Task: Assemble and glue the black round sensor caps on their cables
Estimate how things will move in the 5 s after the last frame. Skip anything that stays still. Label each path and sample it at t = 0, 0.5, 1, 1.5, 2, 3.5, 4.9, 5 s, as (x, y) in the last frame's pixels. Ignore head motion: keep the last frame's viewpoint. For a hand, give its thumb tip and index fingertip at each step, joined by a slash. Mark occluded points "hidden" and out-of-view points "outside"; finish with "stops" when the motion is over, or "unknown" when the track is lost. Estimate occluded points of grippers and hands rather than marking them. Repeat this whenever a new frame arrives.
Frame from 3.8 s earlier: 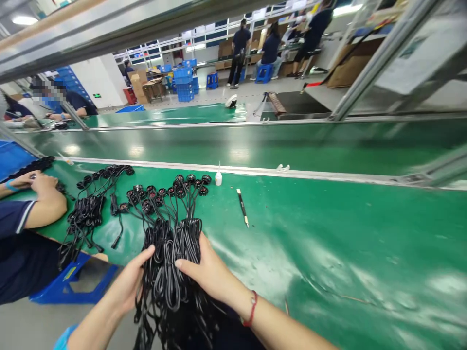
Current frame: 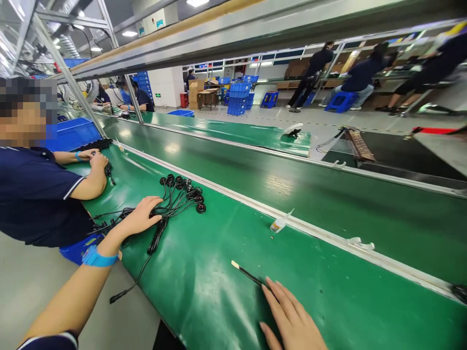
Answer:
black cable with round sensor cap: hidden hidden hidden hidden hidden (254, 295) (273, 311) (272, 313)
left hand: (161, 216)/(164, 204) (156, 237)/(153, 236) (146, 226)/(147, 220) (145, 221)/(147, 218) (143, 223)/(143, 221) (248, 302)/(254, 281) (273, 290)/(283, 319) (272, 290)/(279, 321)
right hand: (261, 311)/(259, 283) (303, 296)/(297, 285) (292, 301)/(287, 286) (291, 302)/(287, 286) (289, 304)/(285, 286) (286, 331)/(279, 306) (299, 334)/(285, 326) (299, 337)/(281, 320)

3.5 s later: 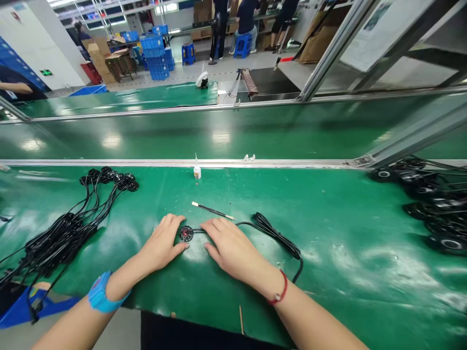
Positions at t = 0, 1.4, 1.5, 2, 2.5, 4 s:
black cable with round sensor cap: (187, 233) (190, 237) (190, 239) (190, 241) (196, 238) (194, 233)
left hand: (185, 241)/(187, 224) (190, 223)/(202, 237) (190, 224)/(201, 240) (191, 223)/(201, 241) (195, 229)/(206, 234) (193, 229)/(204, 225)
right hand: (208, 242)/(202, 230) (203, 241)/(195, 242) (203, 243)/(193, 241) (203, 243)/(192, 238) (205, 241)/(197, 246) (205, 242)/(194, 236)

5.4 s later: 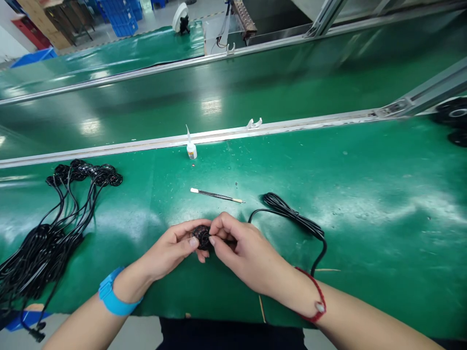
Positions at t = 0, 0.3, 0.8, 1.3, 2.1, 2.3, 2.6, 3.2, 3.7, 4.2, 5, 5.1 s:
left hand: (200, 240)/(212, 223) (197, 238)/(212, 225) (199, 236)/(213, 225) (196, 233)/(209, 222) (197, 227)/(201, 227) (202, 232)/(204, 221) (202, 234)/(205, 220) (202, 235)/(205, 222) (208, 243)/(208, 229) (204, 239)/(206, 222) stops
right hand: (214, 238)/(213, 242) (214, 238)/(202, 243) (216, 244)/(207, 246) (217, 231)/(210, 237) (220, 232)/(202, 234) (218, 230)/(205, 234) (217, 234)/(205, 230) (217, 229)/(213, 235) (212, 233)/(209, 242) (222, 234)/(213, 231) (219, 238)/(218, 246) (219, 238)/(218, 246)

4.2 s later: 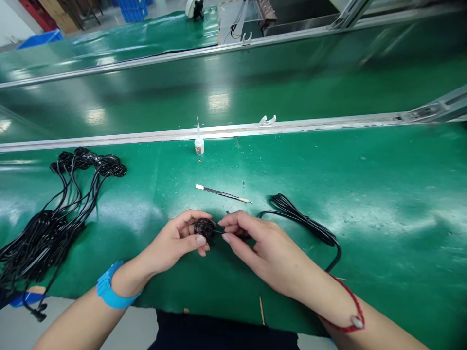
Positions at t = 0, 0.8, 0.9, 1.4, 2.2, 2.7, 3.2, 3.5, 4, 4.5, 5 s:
black cable with round sensor cap: (204, 229) (206, 231) (206, 230) (202, 231) (200, 235) (202, 235) (195, 227) (192, 225) (187, 216) (187, 219) (186, 221)
white glue bottle with nozzle: (199, 145) (199, 145) (199, 145) (199, 145) (199, 145) (199, 145) (199, 145) (199, 145) (199, 144) (220, 189) (253, 206)
left hand: (209, 238)/(211, 220) (210, 241)/(214, 220) (208, 240)/(214, 219) (202, 236)/(210, 225) (202, 244)/(209, 228) (200, 243)/(210, 236) (196, 230)/(203, 223) (194, 227)/(199, 221) (188, 220)/(193, 213) (189, 223)/(193, 215) (191, 224)/(194, 218)
right hand: (228, 233)/(219, 230) (224, 237)/(222, 246) (223, 237)/(222, 245) (216, 241)/(217, 248) (215, 240)/(222, 255) (213, 241)/(220, 255) (216, 240)/(213, 248) (214, 237)/(206, 241) (193, 154)/(198, 145) (213, 194)/(223, 195) (251, 205)/(246, 204)

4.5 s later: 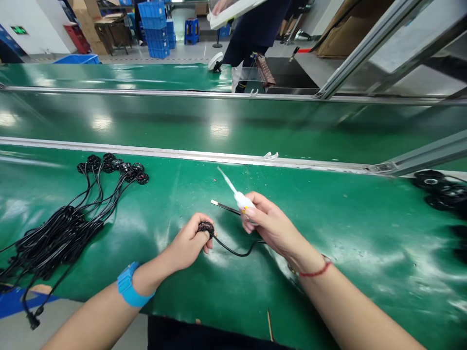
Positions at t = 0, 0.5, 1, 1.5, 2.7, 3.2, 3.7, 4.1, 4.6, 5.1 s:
black cable with round sensor cap: (207, 229) (208, 230) (205, 228) (207, 234) (211, 238) stops
white glue bottle with nozzle: (245, 204) (270, 221) (274, 222) (283, 245) (279, 248) stops
left hand: (209, 233)/(212, 226) (213, 233)/(214, 229) (208, 231)/(211, 226) (207, 238)/(215, 229) (210, 243)/(219, 233) stops
right hand: (242, 207)/(244, 210) (270, 220)/(261, 220) (273, 223)/(265, 221) (277, 247)/(271, 239) (272, 252)/(267, 242) unknown

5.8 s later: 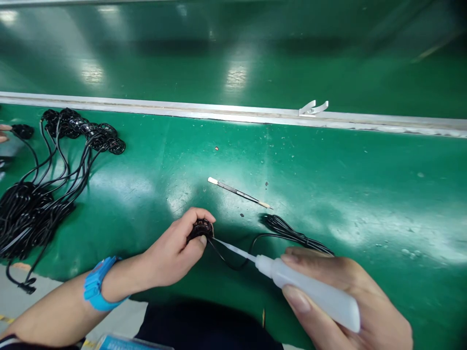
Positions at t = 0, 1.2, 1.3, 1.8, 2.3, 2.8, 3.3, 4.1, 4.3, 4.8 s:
black cable with round sensor cap: (202, 229) (199, 226) (199, 226) (197, 224) (192, 217) (192, 242) (193, 236) (192, 237) (190, 236) (188, 250)
white glue bottle with nozzle: (308, 289) (355, 267) (356, 258) (272, 151) (217, 132) stops
left hand: (200, 236)/(213, 226) (199, 230)/(209, 220) (199, 229)/(209, 220) (199, 230)/(206, 218) (196, 220)/(201, 210) (196, 247)/(205, 234) (194, 243)/(204, 237) (200, 246)/(202, 242) (198, 244)/(202, 239) (191, 266)/(203, 252)
right hand: (290, 279)/(284, 267) (343, 258)/(335, 242) (343, 258)/(335, 242) (262, 161)/(264, 137) (212, 140)/(221, 117) (208, 290)/(205, 287) (213, 252)/(215, 261) (203, 248)/(213, 256) (202, 246)/(209, 256) (214, 282)/(208, 284)

